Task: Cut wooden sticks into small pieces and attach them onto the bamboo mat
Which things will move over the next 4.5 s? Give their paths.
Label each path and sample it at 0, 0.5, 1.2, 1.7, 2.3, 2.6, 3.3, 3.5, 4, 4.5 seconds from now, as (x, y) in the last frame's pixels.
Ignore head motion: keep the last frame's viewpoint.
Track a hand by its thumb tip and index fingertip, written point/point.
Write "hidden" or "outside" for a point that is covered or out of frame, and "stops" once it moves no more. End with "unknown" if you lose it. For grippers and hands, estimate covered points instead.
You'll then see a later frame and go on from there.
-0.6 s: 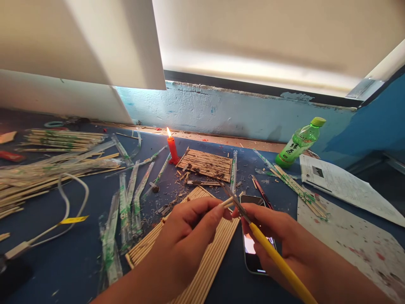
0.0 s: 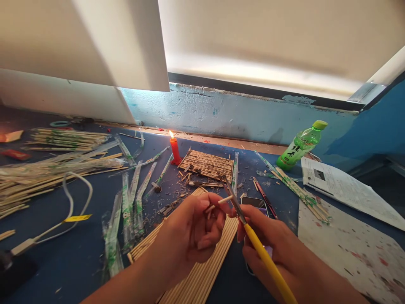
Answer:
red and yellow scissors: (250, 231) (247, 236) (244, 234) (246, 235) (246, 236) (245, 234) (248, 238) (247, 238) (243, 237) (247, 239)
left hand: (213, 200)/(225, 212) (233, 202)/(229, 220) (223, 208)/(223, 230) (218, 213)/(227, 222) (216, 214)/(227, 217) (217, 210)/(226, 213) (233, 211)/(233, 233) (234, 210)/(230, 235) (224, 204)/(223, 232) (228, 208)/(225, 232)
right hand: (241, 248)/(226, 220) (235, 243)/(246, 246) (225, 239)/(241, 245) (230, 244)/(242, 246) (232, 244)/(244, 249) (231, 238)/(242, 244) (235, 241)/(243, 232) (238, 248)/(245, 237) (242, 249)/(248, 240) (233, 248)/(244, 241)

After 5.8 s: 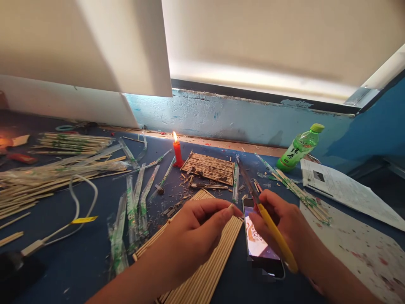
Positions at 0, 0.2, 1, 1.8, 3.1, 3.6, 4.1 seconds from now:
red and yellow scissors: (263, 211) (273, 192) (273, 185) (279, 184) stops
left hand: (236, 206)/(243, 217) (235, 208)/(239, 216) (219, 196)/(214, 213) (210, 242)/(213, 254) (229, 239)/(223, 254) unknown
right hand: (250, 214)/(260, 218) (263, 194)/(272, 192) (274, 188)/(275, 184) (289, 186)/(280, 182) (272, 200)/(256, 196) (297, 181)/(298, 177) (301, 187)/(302, 181)

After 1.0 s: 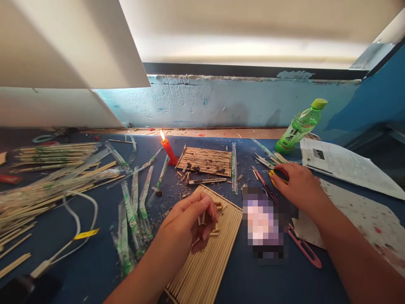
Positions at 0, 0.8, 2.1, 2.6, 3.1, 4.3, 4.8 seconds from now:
clear chopstick wrapper with green print: hidden hidden hidden hidden (308, 189) (209, 236) (217, 258)
wooden chopstick: hidden hidden hidden hidden hidden (203, 222) (222, 229)
wooden chopstick: hidden hidden hidden hidden hidden (205, 220) (224, 230)
left hand: (214, 199)/(211, 217) (212, 240)/(216, 249) (228, 244)/(224, 258) unknown
right hand: (273, 174)/(274, 170) (288, 174)/(279, 171) (271, 187)/(255, 184) (296, 164)/(297, 159) (300, 168)/(302, 162) (221, 279)/outside (235, 241)/(222, 234)

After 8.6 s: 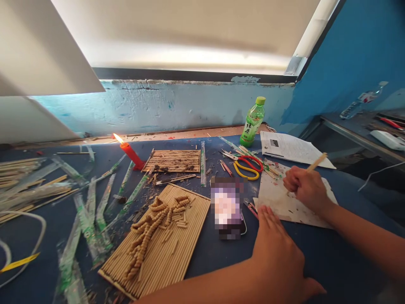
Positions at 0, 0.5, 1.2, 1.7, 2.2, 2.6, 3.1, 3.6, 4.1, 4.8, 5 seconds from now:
wooden chopstick: (306, 172) (304, 176) (293, 174) (300, 176) (304, 174) (287, 174) (290, 173) (290, 174) (278, 178) (273, 167) (247, 167)
wooden chopstick: (307, 174) (305, 178) (294, 176) (302, 178) (305, 176) (289, 175) (291, 175) (291, 176) (279, 180) (274, 168) (248, 169)
left hand: (327, 289)/(284, 226) (328, 291)/(285, 229) (330, 293)/(289, 246) (329, 294)/(291, 242) (329, 296)/(289, 241) (328, 294)/(289, 242) (326, 294)/(288, 241) (327, 296)/(289, 247) (326, 292)/(288, 244) (278, 260)/(269, 258) (212, 209)/(213, 224)
right hand: (286, 169)/(278, 164) (285, 170)/(278, 167) (273, 172)/(266, 169) (280, 173)/(273, 169) (282, 171)/(274, 167) (271, 171)/(265, 167) (270, 172)/(265, 167) (266, 174)/(261, 169) (262, 177)/(257, 171) (267, 150)/(282, 174) (241, 146)/(258, 168)

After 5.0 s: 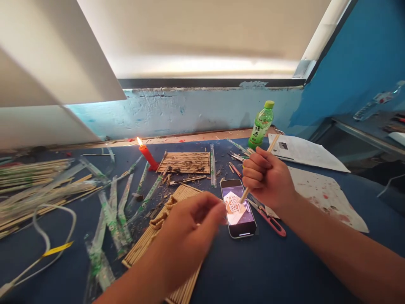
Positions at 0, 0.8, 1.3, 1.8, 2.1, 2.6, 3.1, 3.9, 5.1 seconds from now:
red and yellow scissors: (240, 159) (240, 159) (240, 159) (240, 159) (240, 159) (240, 159) (240, 159) (240, 159) (250, 166)
wooden chopstick: (259, 167) (200, 163) (215, 179) (210, 215) (209, 218) (213, 195) (215, 192) (215, 192) (213, 178)
wooden chopstick: (261, 169) (204, 164) (220, 182) (207, 210) (207, 217) (221, 218) stops
small cut wooden piece: hidden hidden hidden hidden hidden (202, 217) (206, 220) (208, 224) (204, 216)
left hand: (228, 205)/(228, 219) (197, 195)/(196, 203) (197, 197)/(191, 219) (184, 238)/(185, 250) (183, 240)/(186, 252) (209, 217)/(205, 223) (216, 221)/(210, 223) (216, 223)/(212, 228) (213, 214)/(209, 218)
right hand: (254, 147)/(269, 168) (206, 200)/(200, 194) (206, 188)/(210, 197) (200, 221)/(207, 225) (202, 222)/(208, 227) (207, 194)/(210, 203) (210, 190)/(212, 196) (209, 191)/(211, 195) (251, 169)/(250, 162)

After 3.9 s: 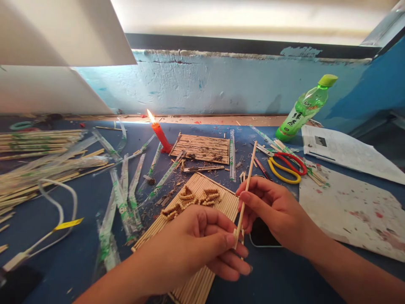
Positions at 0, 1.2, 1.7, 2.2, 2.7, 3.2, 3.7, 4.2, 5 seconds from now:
red and yellow scissors: (281, 165) (278, 162) (288, 158) (259, 214) (256, 218) (256, 218) (255, 219) (256, 225) (253, 228)
wooden chopstick: (246, 195) (244, 176) (241, 150) (244, 142) (248, 148) (252, 147) (251, 150) (237, 157) (245, 164)
small cut wooden piece: (234, 234) (231, 225) (222, 208) hidden hidden hidden hidden hidden hidden
left hand: (247, 238)/(238, 239) (245, 227)/(236, 228) (228, 210)/(232, 213) (225, 207)/(233, 206) (224, 210)/(232, 208) (220, 208)/(229, 206) (222, 210)/(230, 209) (230, 206)/(227, 209) (225, 203)/(223, 218)
right hand: (239, 193)/(239, 197) (281, 166)/(279, 157) (281, 172)/(282, 149) (271, 222)/(240, 188) (271, 229)/(236, 190) (272, 229)/(236, 189) (273, 232)/(233, 190) (250, 247)/(225, 207) (248, 256)/(218, 214)

